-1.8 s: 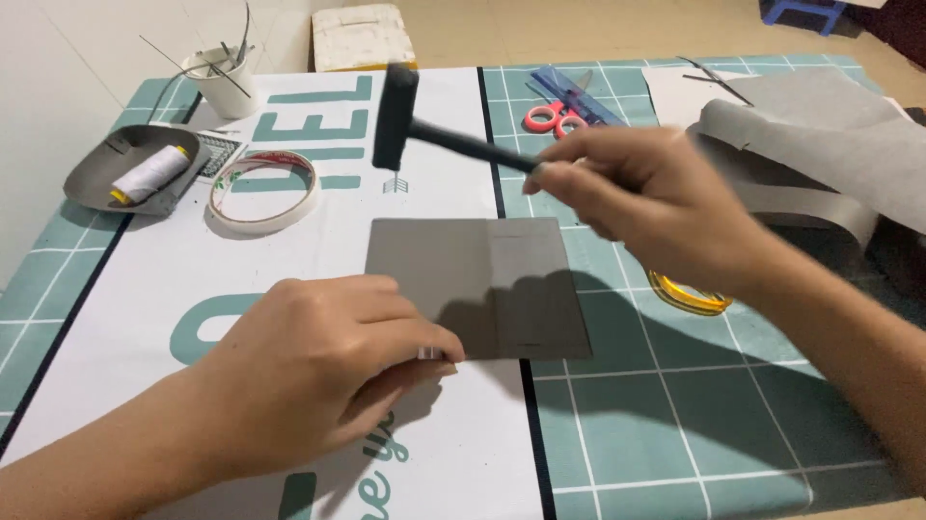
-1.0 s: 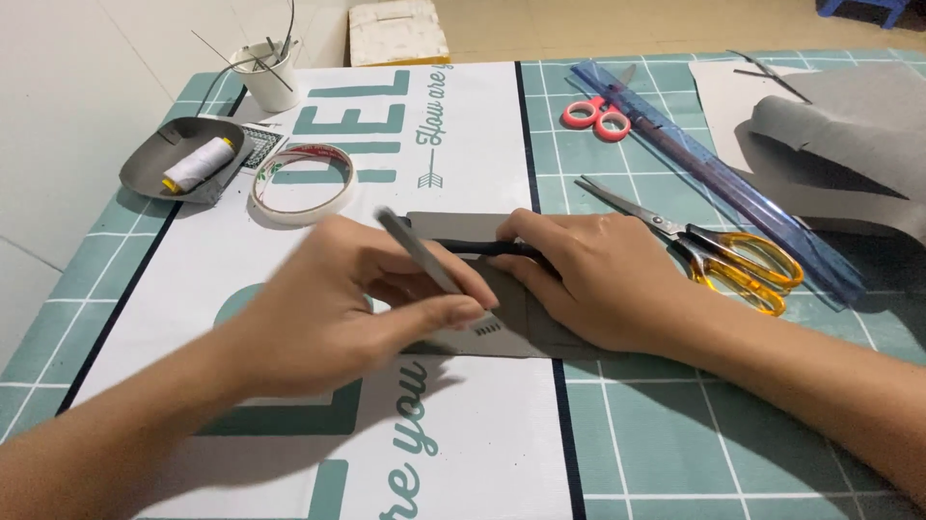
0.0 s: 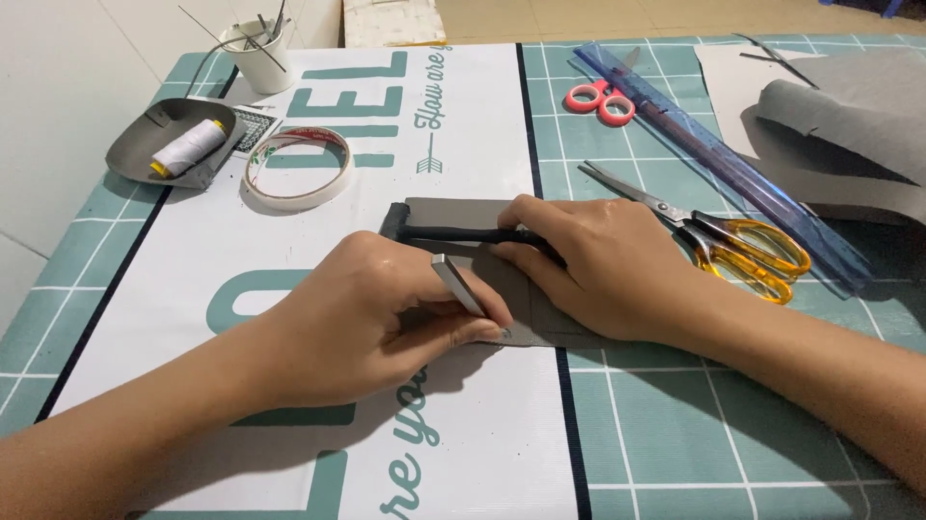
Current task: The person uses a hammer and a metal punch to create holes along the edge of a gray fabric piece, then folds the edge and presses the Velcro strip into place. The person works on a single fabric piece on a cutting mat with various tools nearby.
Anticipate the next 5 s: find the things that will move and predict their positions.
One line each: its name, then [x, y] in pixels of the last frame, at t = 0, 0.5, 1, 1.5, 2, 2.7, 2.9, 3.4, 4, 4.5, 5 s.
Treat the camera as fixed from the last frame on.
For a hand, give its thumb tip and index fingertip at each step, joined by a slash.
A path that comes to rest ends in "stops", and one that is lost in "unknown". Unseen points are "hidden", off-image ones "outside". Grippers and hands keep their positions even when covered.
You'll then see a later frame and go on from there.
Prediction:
black hammer: [460, 234] [459, 234] [458, 235] [457, 235] [457, 235] [459, 235] [470, 179] [654, 108] [614, 58] outside [581, 180]
metal pronged punch: [466, 295] [456, 303] [459, 297] [458, 293] [480, 289] [509, 289] stops
left hand: [491, 334]/[502, 325] [488, 335]/[506, 329] [491, 334]/[502, 326] [493, 334]/[502, 326] [502, 325]/[509, 325] [512, 325]/[517, 331] [513, 324]/[504, 337] [504, 324]/[502, 335] [507, 328]/[493, 342] stops
right hand: [503, 246]/[511, 233] [503, 249]/[510, 233] [504, 249]/[510, 232] [504, 249]/[510, 233] [502, 251]/[510, 233] [521, 247]/[512, 232] [529, 209]/[534, 207] [718, 140]/[677, 144] [744, 132]/[731, 161] [725, 166]/[687, 174] [761, 140]/[707, 160]

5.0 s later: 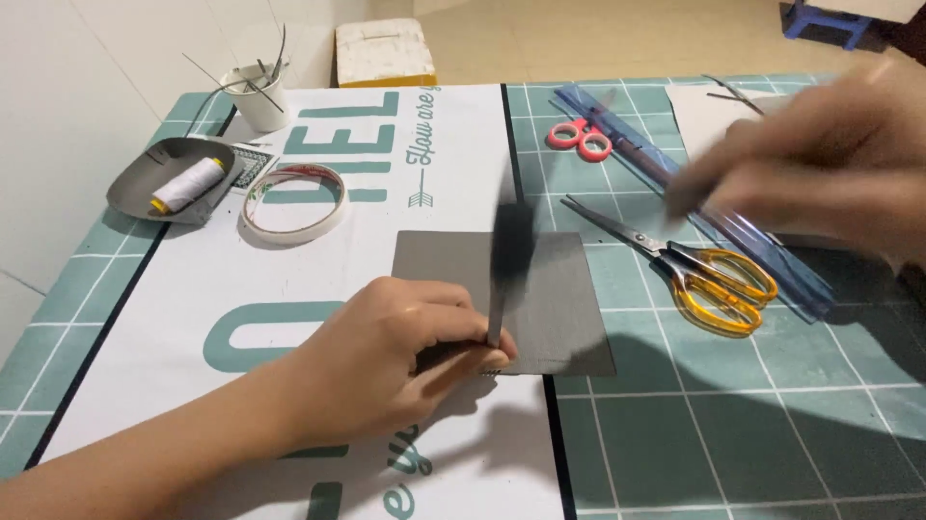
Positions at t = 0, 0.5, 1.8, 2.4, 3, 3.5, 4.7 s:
black hammer: [564, 217] [631, 77] [464, 260] stops
metal pronged punch: [495, 321] [494, 324] [442, 298] [484, 319] [485, 319] [509, 327] [492, 316]
left hand: [502, 358]/[498, 368] [499, 360]/[493, 370] [485, 329]/[499, 320] [507, 351]/[517, 350] [507, 351]/[514, 355] [518, 358]/[520, 364] [508, 349]/[514, 355]
right hand: [721, 183]/[676, 199] [739, 150]/[701, 166] [500, 278]/[508, 259] stops

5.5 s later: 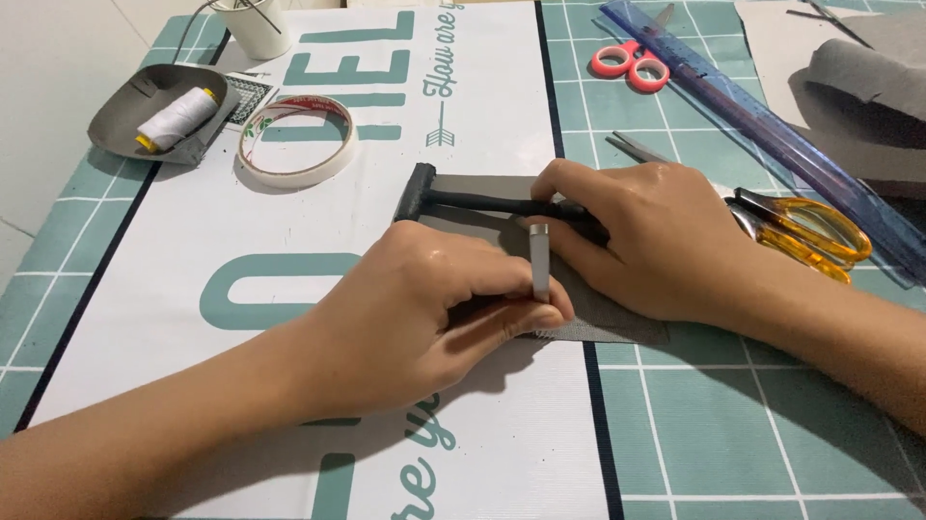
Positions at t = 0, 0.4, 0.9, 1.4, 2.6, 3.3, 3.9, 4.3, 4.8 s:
black hammer: [486, 202] [486, 201] [485, 201] [484, 202] [484, 202] [492, 194] outside outside outside
metal pronged punch: [541, 272] [564, 271] [556, 273] [522, 281] [554, 272] [566, 275] [561, 273] stops
right hand: [542, 223]/[545, 202] [535, 225]/[547, 203] [532, 226]/[548, 204] [533, 225]/[548, 204] [533, 225]/[545, 204] [543, 209]/[550, 192] [913, 62]/[804, 104] [868, 59]/[829, 102] [867, 67]/[810, 105]

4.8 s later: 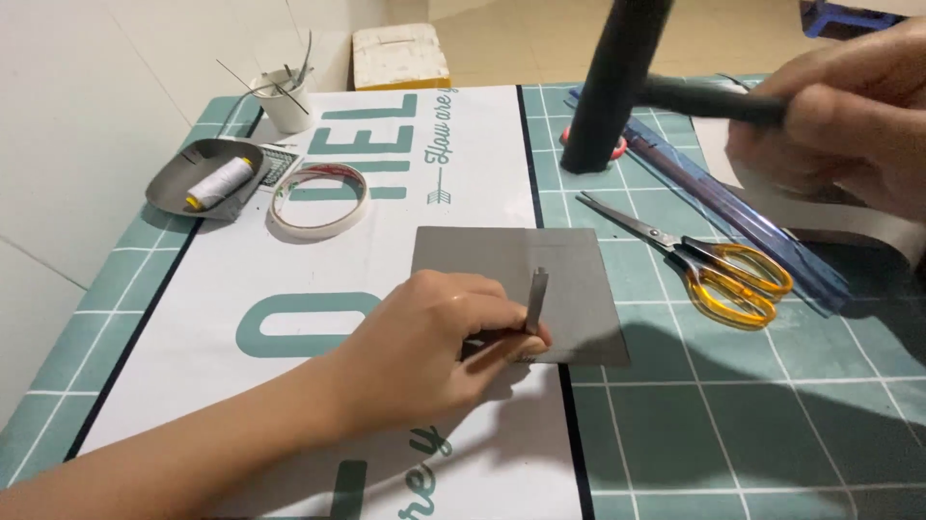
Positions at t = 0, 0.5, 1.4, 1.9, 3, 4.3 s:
black hammer: [687, 98] [656, 99] [521, 167] [507, 240] [346, 239] [552, 135]
metal pronged punch: [535, 306] [536, 310] [512, 306] [406, 187] hidden [529, 86]
left hand: [538, 344]/[534, 359] [540, 345]/[539, 355] [535, 343]/[538, 348] [446, 239]/[465, 238] [298, 196]/[299, 236] [540, 84]/[539, 87]
right hand: [744, 158]/[716, 181] [758, 156]/[717, 172] [578, 194]/[579, 213] [535, 256]/[544, 245] [516, 312]/[513, 273] [528, 304]/[519, 288]

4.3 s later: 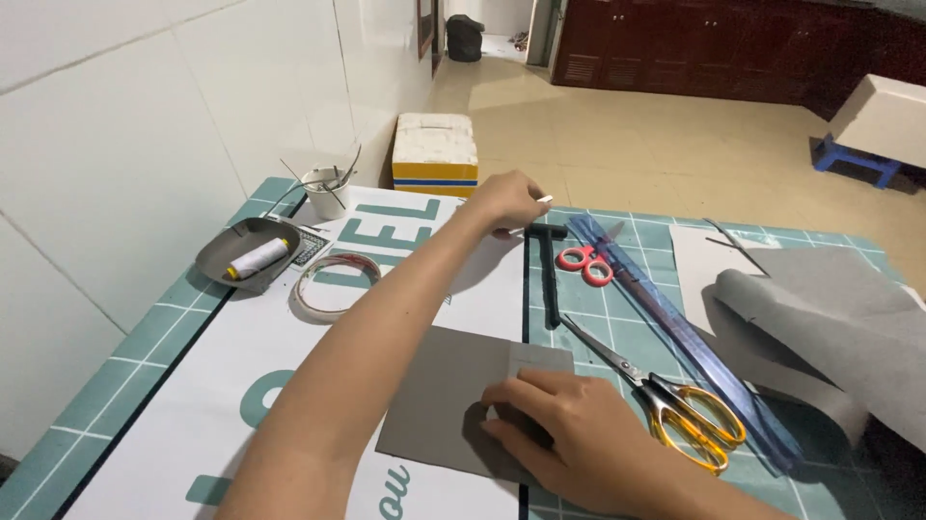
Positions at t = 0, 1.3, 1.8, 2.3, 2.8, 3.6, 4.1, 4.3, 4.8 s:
metal pronged punch: [530, 214] [530, 260] [527, 279] stops
left hand: [538, 215]/[538, 216] [529, 295]/[533, 286] [506, 295]/[504, 260] [259, 242]/[247, 240] [238, 247]/[255, 252] [294, 211]/[300, 212] [488, 371]/[486, 384] [493, 371]/[490, 382] [445, 366]/[433, 350]
right hand: [493, 423]/[488, 405] [489, 427]/[482, 409] [491, 423]/[485, 406] [485, 423]/[473, 387] [486, 425]/[472, 389] [513, 362]/[508, 360] [484, 395]/[471, 386] [489, 391]/[478, 393] [589, 300]/[585, 300]

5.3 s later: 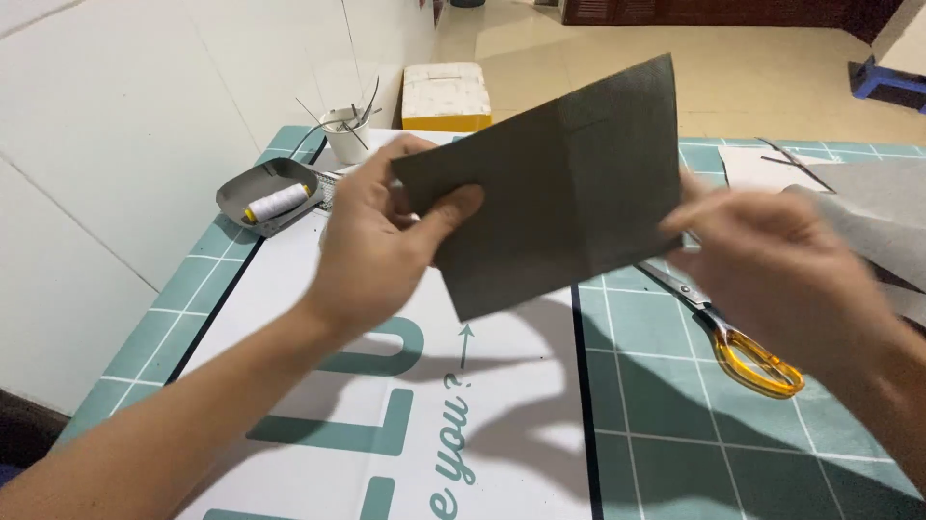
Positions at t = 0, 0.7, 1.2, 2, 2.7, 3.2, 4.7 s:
gray rectangular fabric piece: [553, 188] [671, 153] [558, 300] [568, 387] [562, 376] [559, 375] [556, 394]
left hand: [479, 196]/[462, 177] [569, 421]/[632, 431] [525, 273]/[513, 272] [546, 322]/[548, 323] [546, 320]/[549, 320] [545, 320]/[547, 321] [549, 345]/[540, 347]
right hand: [701, 217]/[642, 203] [712, 188]/[680, 189] [625, 279]/[591, 285] [627, 294]/[600, 299] [613, 306]/[584, 300] [609, 309]/[583, 305] [584, 321]/[575, 320]

